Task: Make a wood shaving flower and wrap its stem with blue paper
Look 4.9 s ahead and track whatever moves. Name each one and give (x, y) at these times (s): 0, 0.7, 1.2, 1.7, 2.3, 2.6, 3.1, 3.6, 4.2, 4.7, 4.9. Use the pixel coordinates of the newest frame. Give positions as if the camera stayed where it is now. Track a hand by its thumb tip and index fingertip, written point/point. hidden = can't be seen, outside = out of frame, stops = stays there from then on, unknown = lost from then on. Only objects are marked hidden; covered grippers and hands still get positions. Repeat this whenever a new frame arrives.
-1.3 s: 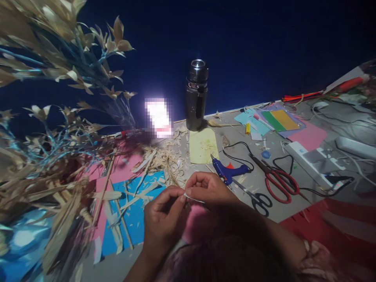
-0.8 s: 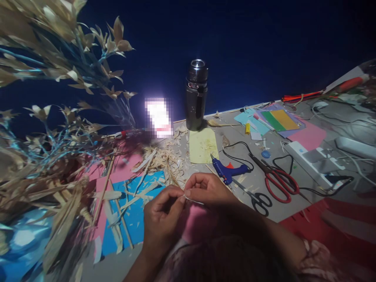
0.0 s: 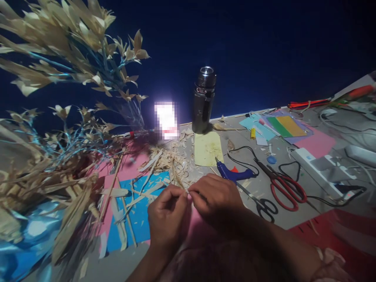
small white tape backing strip: (189, 196) (192, 204) (195, 206) (195, 205) (195, 206) (196, 208) (193, 206) stops
left hand: (186, 193)/(186, 202) (189, 198)/(189, 210) (194, 203)/(192, 213) (192, 200)/(193, 208) (192, 198)/(193, 203) (192, 199)/(193, 202) (188, 196)/(191, 198) (189, 199)/(188, 203) (192, 198)/(189, 206) (191, 200)/(187, 205) (189, 205)/(187, 209)
right hand: (195, 189)/(194, 198) (197, 198)/(195, 205) (198, 200)/(205, 211) (198, 200)/(199, 207) (197, 199)/(197, 207) (200, 198)/(197, 206) (196, 195)/(194, 204) (196, 193)/(195, 205) (197, 197)/(195, 206) (198, 197)/(196, 207) (196, 200)/(195, 211)

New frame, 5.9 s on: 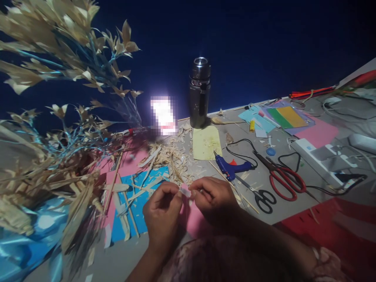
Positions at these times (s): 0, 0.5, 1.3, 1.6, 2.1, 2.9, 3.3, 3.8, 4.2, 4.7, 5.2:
small white tape backing strip: (185, 193) (188, 196) (188, 195) (190, 197) (189, 198) (189, 201) (190, 196) (188, 196) (187, 199) (189, 200) (188, 197)
left hand: (180, 191)/(179, 197) (185, 198)/(191, 200) (186, 194)/(188, 198) (187, 195)/(190, 200) (185, 195)/(187, 200) (189, 197)/(188, 203) (189, 197)/(187, 201) (186, 195)/(188, 201) (186, 200)/(186, 206) (191, 197)/(189, 205) (189, 196)/(187, 206)
right hand: (196, 191)/(190, 195) (195, 194)/(191, 201) (193, 194)/(190, 200) (199, 192)/(198, 201) (197, 187)/(200, 203) (192, 193)/(197, 205) (197, 192)/(198, 205) (194, 194)/(197, 205) (192, 197)/(196, 208) (197, 194)/(195, 208) (196, 186)/(194, 193)

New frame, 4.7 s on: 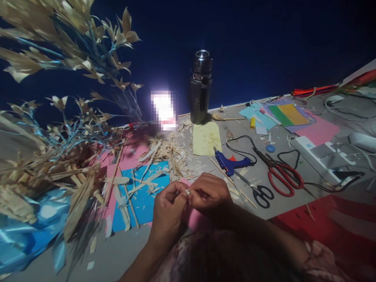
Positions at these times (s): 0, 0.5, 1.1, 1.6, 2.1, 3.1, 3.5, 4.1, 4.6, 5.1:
small white tape backing strip: (188, 193) (187, 189) (189, 192) (189, 200) (191, 194) (192, 189) (191, 191) (189, 193) (188, 193) (185, 199)
left hand: (190, 190)/(188, 197) (188, 189)/(186, 198) (191, 191)/(188, 201) (192, 199)/(189, 208) (191, 198)/(190, 200) (191, 187)/(189, 192) (192, 193)/(185, 199) (187, 196)/(182, 201) (189, 193)/(183, 201) (186, 195)/(178, 206)
right hand: (196, 187)/(193, 201) (195, 179)/(193, 186) (197, 195)/(196, 197) (192, 202)/(200, 208) (201, 193)/(201, 202) (198, 187)/(194, 190) (196, 185)/(193, 187) (195, 185)/(190, 184) (198, 185)/(194, 185) (196, 187)/(200, 193)

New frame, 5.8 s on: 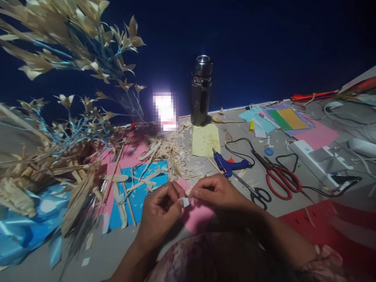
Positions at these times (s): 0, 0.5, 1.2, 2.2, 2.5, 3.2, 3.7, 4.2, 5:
small white tape backing strip: (184, 202) (174, 199) (175, 201) (116, 220) hidden hidden hidden hidden hidden
small translucent adhesive tape piece: (190, 196) (191, 189) (191, 194) (187, 191) (188, 191) (184, 196) (185, 187) (185, 188) hidden
five-petal wood shaving flower: (149, 185) (149, 185) (149, 185) (149, 185) (148, 188) (145, 192) (177, 185) stops
left hand: (187, 198)/(176, 210) (174, 199)/(164, 209) (172, 203)/(166, 213) (112, 209)/(114, 211) (142, 197)/(145, 198) (153, 194)/(149, 193) (185, 190)/(180, 191) (187, 193)/(178, 190) (185, 191)/(182, 194)
right hand: (190, 194)/(192, 206) (198, 185)/(196, 195) (202, 184)/(197, 191) (200, 183)/(199, 192) (202, 183)/(201, 191) (189, 185)/(188, 195) (186, 185)/(187, 193) (186, 185)/(188, 193) (184, 189)/(186, 193)

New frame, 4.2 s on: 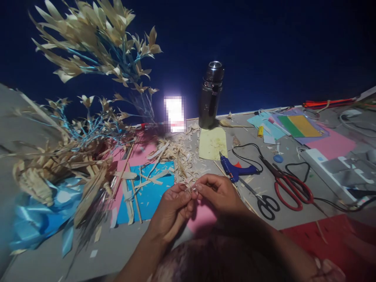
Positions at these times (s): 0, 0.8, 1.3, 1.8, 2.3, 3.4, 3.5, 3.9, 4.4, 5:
five-petal wood shaving flower: (187, 187) (187, 187) (187, 190) (182, 203) (186, 226) (217, 231) (214, 219) (195, 186) (200, 188) (202, 188)
left hand: (194, 195)/(185, 191) (193, 192)/(190, 195) (191, 197)/(190, 197) (190, 207)/(187, 211) (189, 219)/(188, 222) (213, 230)/(209, 228) (209, 216)/(204, 216) (198, 190)/(192, 193) (195, 190)/(192, 194) (205, 194)/(201, 193)
right hand: (194, 186)/(195, 194) (191, 190)/(193, 195) (197, 195)/(193, 199) (194, 204)/(191, 205) (190, 216)/(190, 216) (211, 228)/(210, 220) (207, 203)/(208, 200) (198, 197)/(200, 193) (202, 191)/(200, 192) (201, 191)/(207, 192)

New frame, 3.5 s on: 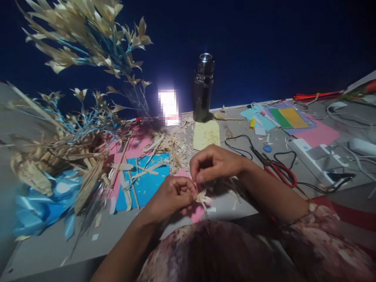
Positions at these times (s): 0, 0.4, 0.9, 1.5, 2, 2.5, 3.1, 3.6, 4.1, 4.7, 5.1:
five-petal wood shaving flower: (203, 199) (187, 172) (191, 174) (193, 173) (194, 180) (195, 176) stops
left hand: (199, 198)/(195, 198) (188, 175)/(184, 178) (187, 176)/(184, 179) (195, 177)/(192, 178) (185, 170)/(185, 177) (189, 174)/(186, 182) (193, 181)/(192, 181) (193, 180)/(194, 180) (194, 178)/(192, 179) stops

